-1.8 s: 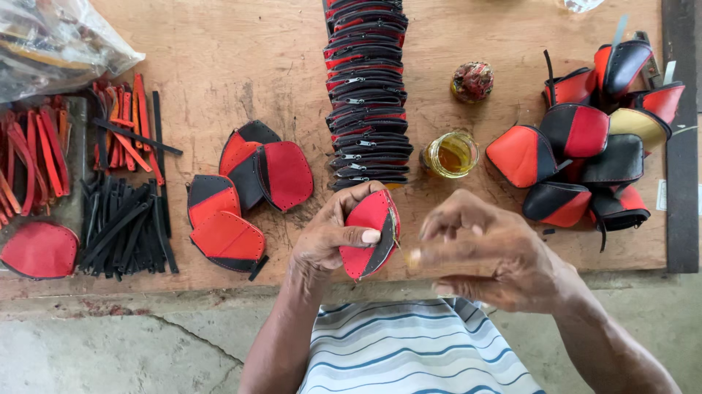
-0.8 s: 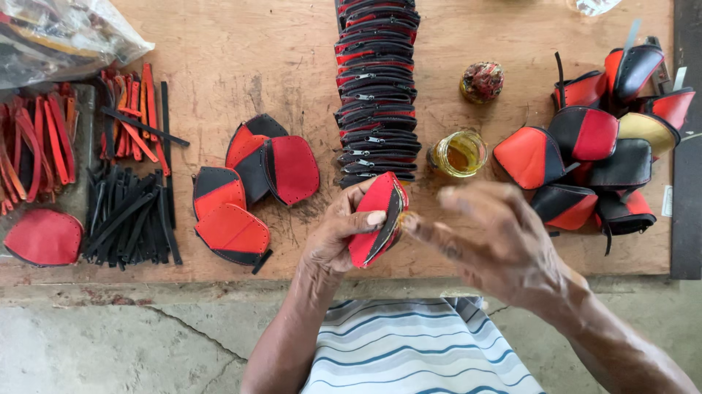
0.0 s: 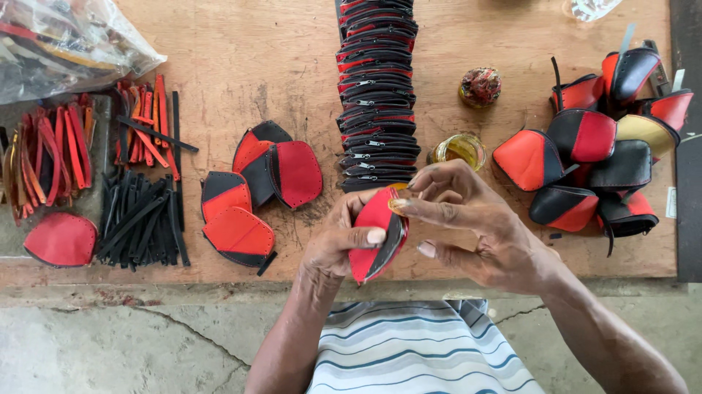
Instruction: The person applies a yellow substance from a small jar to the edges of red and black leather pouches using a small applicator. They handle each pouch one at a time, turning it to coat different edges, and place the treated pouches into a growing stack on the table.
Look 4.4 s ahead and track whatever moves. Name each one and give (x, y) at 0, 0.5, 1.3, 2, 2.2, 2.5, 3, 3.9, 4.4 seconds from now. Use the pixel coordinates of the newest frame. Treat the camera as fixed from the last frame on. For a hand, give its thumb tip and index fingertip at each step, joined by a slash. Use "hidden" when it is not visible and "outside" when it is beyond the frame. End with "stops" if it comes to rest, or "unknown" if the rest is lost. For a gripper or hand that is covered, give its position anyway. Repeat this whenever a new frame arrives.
red and black leather zip pouch: (378, 234) (372, 200) (393, 200) (390, 199) (391, 202) (388, 205) (376, 190) (361, 170) (363, 175)
left hand: (379, 238)/(397, 207) (370, 192)/(383, 176) (389, 212)/(401, 168) (384, 209)/(396, 177) (389, 212)/(400, 176) (388, 214)/(402, 179) (373, 192)/(382, 165) (356, 175)/(364, 155) (360, 176)/(368, 153)
right hand: (422, 254)/(398, 211) (412, 275)/(374, 257) (484, 189)/(464, 150) (540, 183)/(580, 127) (500, 254)/(517, 155) (462, 299)/(418, 177) (427, 282)/(415, 193) (445, 218)/(395, 205) (414, 206)/(396, 161)

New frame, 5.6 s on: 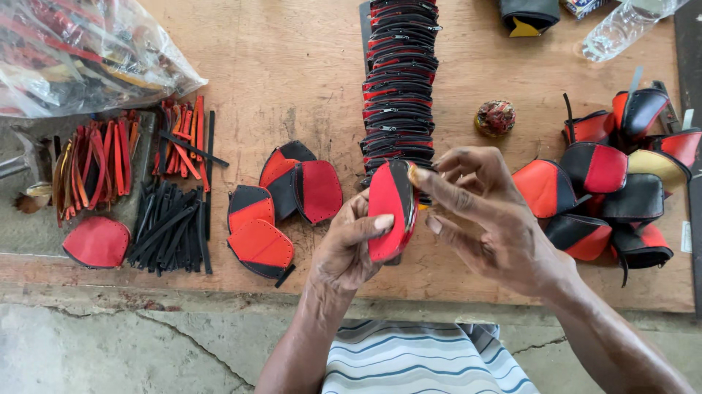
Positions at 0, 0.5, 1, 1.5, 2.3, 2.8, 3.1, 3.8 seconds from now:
red and black leather zip pouch: (392, 210) (377, 238) (372, 257) (373, 258) (372, 249) (372, 241) (370, 234) (368, 224)
left hand: (386, 219)/(402, 191) (382, 232)/(394, 216) (380, 256)/(399, 238) (382, 255)/(400, 235) (382, 242)/(397, 226) (378, 235)/(395, 217) (376, 230)/(388, 209) (370, 223)/(372, 194)
right hand: (432, 223)/(416, 176) (459, 250)/(451, 205) (445, 253)/(419, 226) (456, 260)/(423, 247) (459, 254)/(426, 243) (476, 256)/(423, 233) (466, 247)/(424, 234) (451, 242)/(413, 221)

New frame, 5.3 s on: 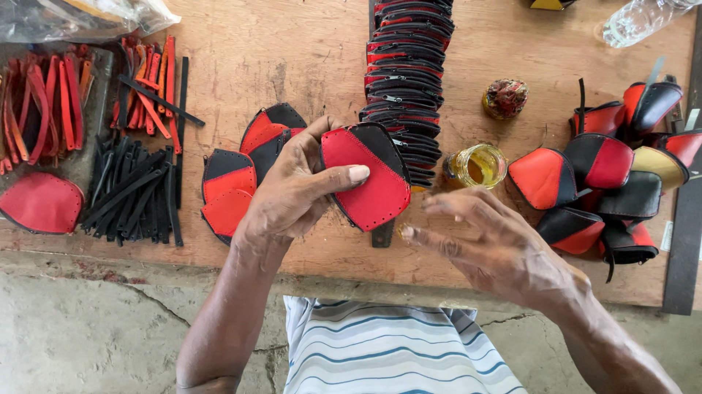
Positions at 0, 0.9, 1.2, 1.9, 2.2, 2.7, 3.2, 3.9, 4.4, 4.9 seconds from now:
red and black leather zip pouch: (365, 176) (363, 161) (360, 157) (362, 156) (364, 154) (370, 145) (354, 170) (368, 179) (390, 227) (387, 236)
left hand: (361, 170)/(352, 137) (359, 160)/(354, 115) (356, 156)/(352, 115) (360, 155)/(354, 117) (362, 152)/(355, 113) (374, 143)/(355, 121) (338, 176)/(333, 165) (363, 198)/(367, 165) (389, 226)/(408, 196) (393, 238)/(413, 206)
right hand: (445, 249)/(409, 230) (456, 214)/(415, 183) (457, 228)/(411, 194) (436, 222)/(408, 201) (431, 233)/(402, 218) (417, 258)/(444, 195) (500, 220)/(500, 175) (527, 223)/(530, 187) (471, 283)/(469, 201) (458, 286)/(443, 209)

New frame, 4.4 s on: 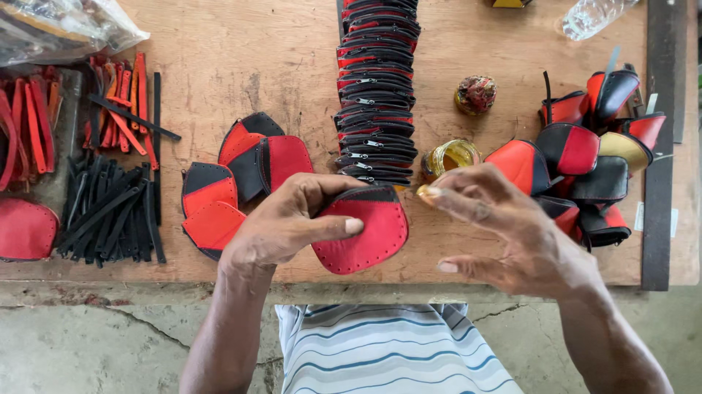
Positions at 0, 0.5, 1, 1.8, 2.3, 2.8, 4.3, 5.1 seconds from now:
red and black leather zip pouch: (361, 229) (358, 238) (358, 238) (359, 239) (359, 237) (358, 233) (349, 202) (339, 192)
left hand: (359, 227)/(377, 197) (363, 239)/(383, 207) (362, 237)/(382, 206) (364, 239)/(384, 206) (360, 236)/(380, 204) (359, 232)/(375, 196) (345, 203)/(343, 162) (337, 190)/(329, 150)
right hand: (444, 277)/(432, 197) (432, 281)/(408, 207) (440, 276)/(434, 228) (427, 262)/(411, 207) (427, 272)/(404, 209) (423, 259)/(403, 206) (419, 260)/(387, 241) (418, 249)/(388, 224)

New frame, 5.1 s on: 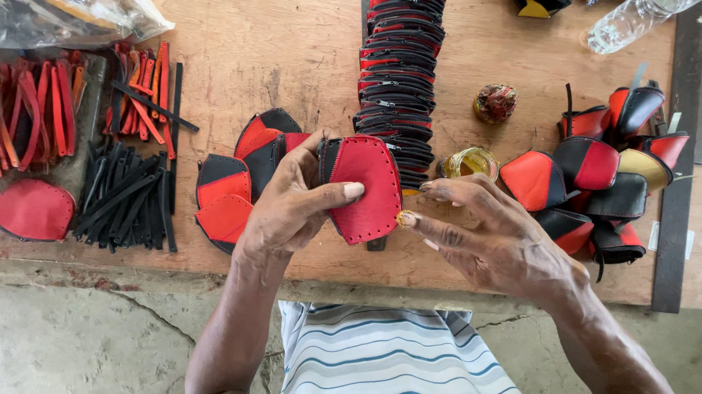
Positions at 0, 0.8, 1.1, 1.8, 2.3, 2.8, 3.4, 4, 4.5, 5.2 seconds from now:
red and black leather zip pouch: (361, 188) (353, 168) (353, 165) (353, 162) (348, 157) (350, 210) (378, 223) (402, 198) stops
red and black leather zip pouch: (294, 143) (294, 143) (294, 143) (294, 143) (294, 143) (294, 143) (294, 143) (294, 143) (294, 143) (320, 163)
left hand: (359, 186)/(353, 145) (355, 169)/(350, 128) (355, 166)/(348, 130) (354, 163)/(344, 127) (349, 161)/(337, 127) (363, 237)/(350, 249) (384, 231)/(386, 212) (415, 209)/(415, 194) (417, 209)/(420, 189) (326, 167)/(317, 137)
right hand: (435, 251)/(408, 224) (430, 217)/(411, 188) (446, 217)/(410, 189) (432, 212)/(409, 178) (408, 250)/(375, 224) (460, 232)/(462, 207) (497, 230)/(513, 203) (510, 230)/(530, 201) (502, 231)/(520, 203) (490, 235)/(503, 205)

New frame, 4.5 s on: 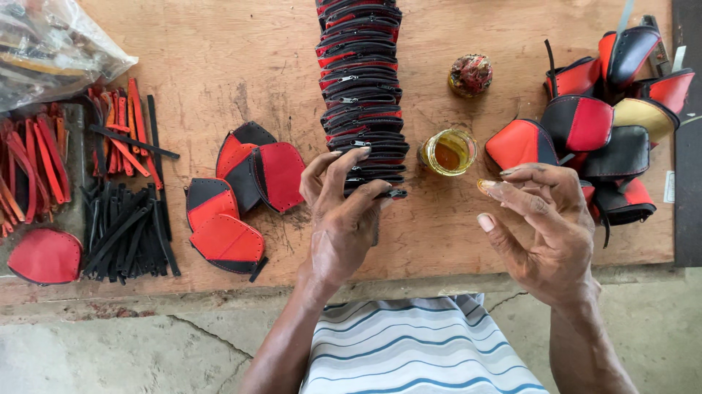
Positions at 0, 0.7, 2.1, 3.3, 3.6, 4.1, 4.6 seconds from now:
red and black leather zip pouch: (279, 176) (281, 175) (308, 214) (374, 260) (371, 259) (371, 253) (362, 244)
left hand: (390, 205)/(387, 186) (291, 177)/(274, 150) (303, 238)/(296, 170) (373, 269)/(392, 241) (374, 269)/(387, 243) (373, 266)/(383, 242) (359, 251)/(372, 228)
right hand: (481, 217)/(491, 185) (466, 223)/(472, 191) (460, 199)/(449, 155) (417, 321)/(393, 245) (421, 282)/(402, 224) (429, 282)/(398, 263) (436, 278)/(422, 253)

